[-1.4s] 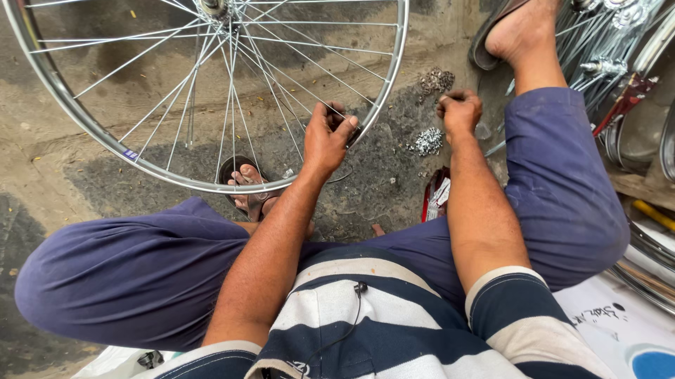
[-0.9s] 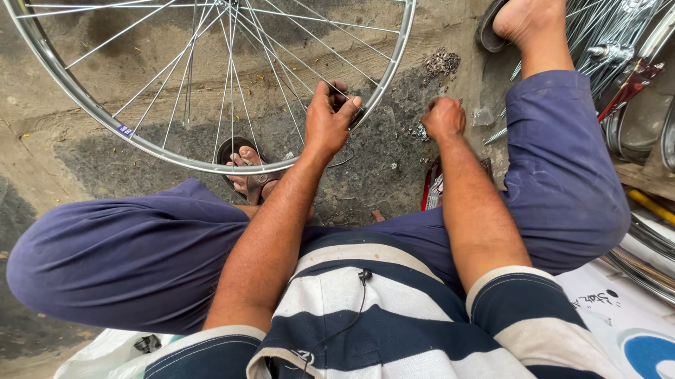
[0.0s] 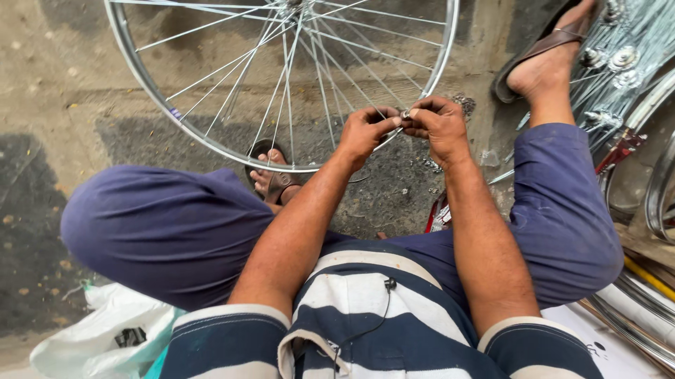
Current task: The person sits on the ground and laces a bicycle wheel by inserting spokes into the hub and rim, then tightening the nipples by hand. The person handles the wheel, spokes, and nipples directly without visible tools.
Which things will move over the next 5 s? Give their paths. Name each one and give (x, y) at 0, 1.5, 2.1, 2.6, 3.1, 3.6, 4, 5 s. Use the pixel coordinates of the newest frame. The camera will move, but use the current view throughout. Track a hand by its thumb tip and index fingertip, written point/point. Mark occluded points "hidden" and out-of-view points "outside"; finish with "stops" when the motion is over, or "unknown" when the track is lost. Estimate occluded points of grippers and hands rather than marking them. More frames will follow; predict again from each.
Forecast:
silver spoked bicycle wheel: (293, 16) (290, 29) (292, 34) (292, 32) (276, 51) (288, 22) (289, 8) (291, 2)
small metal spoke nipple: (407, 114) (392, 119) hidden hidden hidden hidden hidden hidden
left hand: (397, 121)/(396, 117) (385, 118)/(390, 114) (388, 114)/(375, 113) (388, 117)/(377, 116) (385, 124)/(369, 107) (385, 124)/(369, 107) (391, 122)/(374, 103) (393, 115)/(372, 99)
right hand: (414, 109)/(412, 108) (393, 121)/(395, 113) (395, 136)/(407, 132) (397, 134)/(408, 132) (427, 134)/(431, 126) (414, 162)/(413, 157) (452, 130)/(457, 130) (410, 119)/(409, 110)

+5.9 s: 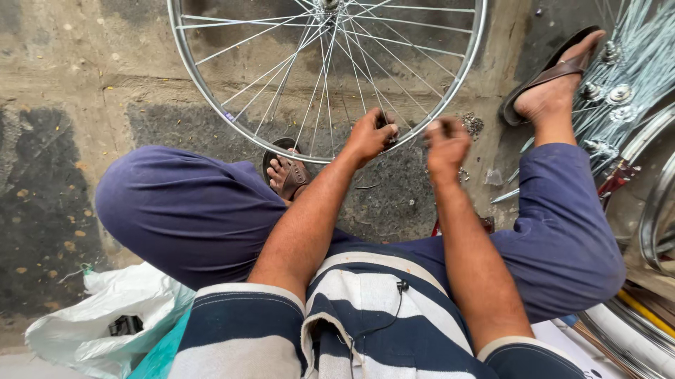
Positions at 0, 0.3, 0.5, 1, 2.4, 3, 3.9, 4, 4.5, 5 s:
silver spoked bicycle wheel: (330, 15) (336, 0) (335, 1) (335, 1) (327, 31) (330, 17) (319, 48) (317, 50) (323, 33) (331, 10)
left hand: (396, 127)/(393, 123) (397, 123)/(400, 121) (400, 123)/(399, 123) (400, 123)/(401, 122) (402, 136)/(393, 119) (406, 137)/(394, 119) (408, 136)/(396, 118) stops
right hand: (432, 122)/(436, 120) (409, 126)/(411, 123) (407, 127)/(408, 123) (409, 126)/(408, 122) (403, 145)/(411, 141) (470, 158)/(474, 154) (439, 170)/(441, 165) (440, 174)/(440, 166) (435, 184)/(434, 184) (434, 168)/(437, 162)

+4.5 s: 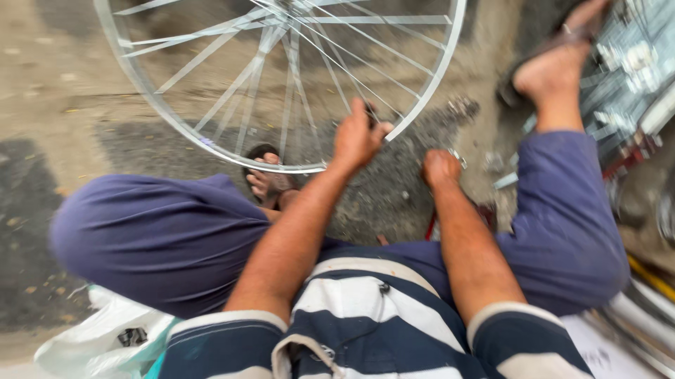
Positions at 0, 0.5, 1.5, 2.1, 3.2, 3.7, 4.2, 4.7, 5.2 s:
silver spoked bicycle wheel: (285, 19) outside outside outside outside (277, 27) (281, 35) (278, 22) (281, 2)
left hand: (389, 127)/(368, 109) (390, 122)/(368, 114) (392, 113)/(393, 102) (351, 78)/(347, 78) (337, 120)/(324, 115) (367, 115)/(358, 109) (367, 115)/(360, 113) (374, 122)/(365, 109) (377, 119)/(361, 105)
right hand: (431, 166)/(431, 166) (427, 152)/(430, 145) (401, 120)/(401, 111) (396, 119)/(403, 110) (403, 97)/(409, 92) (376, 136)/(390, 127) (378, 133)/(389, 132) (379, 127)/(388, 124) (416, 122)/(422, 117)

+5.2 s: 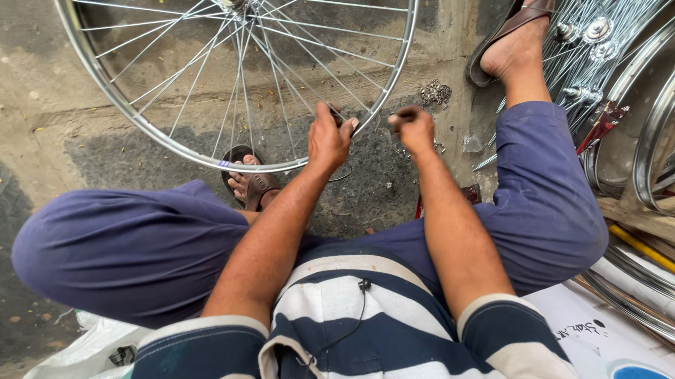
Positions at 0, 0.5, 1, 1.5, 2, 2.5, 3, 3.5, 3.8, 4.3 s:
silver spoked bicycle wheel: (239, 16) (243, 16) (249, 64) (239, 74) (238, 39) (241, 36) (251, 40) (243, 59) stops
left hand: (350, 122)/(333, 110) (360, 129)/(344, 112) (357, 128)/(335, 113) (352, 125)/(331, 108) (358, 123)/(335, 101) (352, 123)/(329, 107) (314, 120)/(321, 96) (342, 118)/(330, 113) (345, 117)/(334, 112) (350, 121)/(338, 110)
right hand: (391, 122)/(396, 116) (424, 98)/(429, 98) (428, 109)/(431, 106) (399, 160)/(409, 158) (392, 125)/(394, 122) (394, 131)/(391, 121) (381, 119)/(382, 112) (362, 136)/(369, 128) (357, 135)/(370, 132) (355, 131)/(366, 129)

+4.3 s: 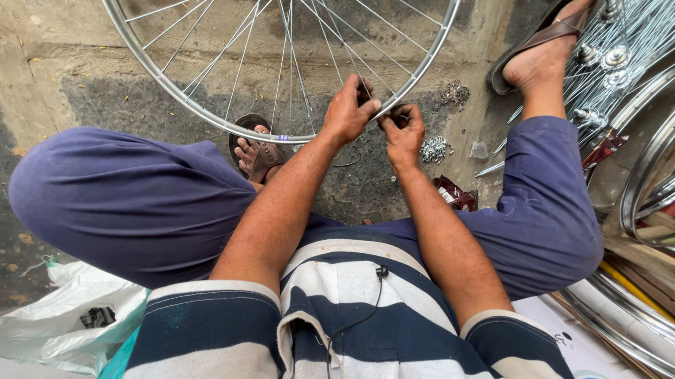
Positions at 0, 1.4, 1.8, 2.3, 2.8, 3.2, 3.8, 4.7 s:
silver spoked bicycle wheel: (285, 13) (282, 10) (273, 22) (272, 19) outside outside outside outside
left hand: (377, 102)/(367, 89) (387, 104)/(375, 83) (380, 103)/(367, 84) (384, 104)/(372, 81) (386, 106)/(375, 85) (388, 102)/(372, 85) (389, 78)/(393, 76) (399, 97)/(381, 105)
right hand: (381, 113)/(393, 112) (446, 117)/(447, 113) (429, 137)/(432, 135) (450, 142)/(447, 137) (440, 144)/(445, 142) (436, 120)/(436, 116) (409, 101)/(409, 94) (407, 94)/(411, 88)

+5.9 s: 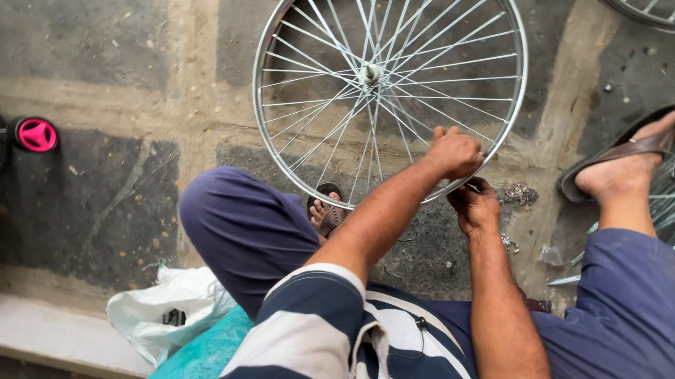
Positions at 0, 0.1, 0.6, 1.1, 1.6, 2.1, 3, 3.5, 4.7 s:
silver spoked bicycle wheel: (373, 78) (376, 73) (374, 74) (377, 68) (385, 90) (383, 84) (378, 95) (381, 98) (387, 82)
left hand: (476, 156)/(470, 161) (483, 154)/(472, 158) (390, 123)/(379, 117) (388, 126)/(377, 125) (397, 140)/(402, 141) (373, 155)/(362, 154) (429, 179)/(420, 175) (432, 179)/(424, 174) (446, 188)/(448, 178)
right hand: (461, 185)/(465, 178) (462, 185)/(466, 177) (466, 179)/(471, 171) (476, 172)/(483, 160) (496, 162)/(486, 156) (494, 169)/(496, 157) (447, 196)/(454, 190) (439, 199)/(448, 198) (447, 199)/(453, 195)

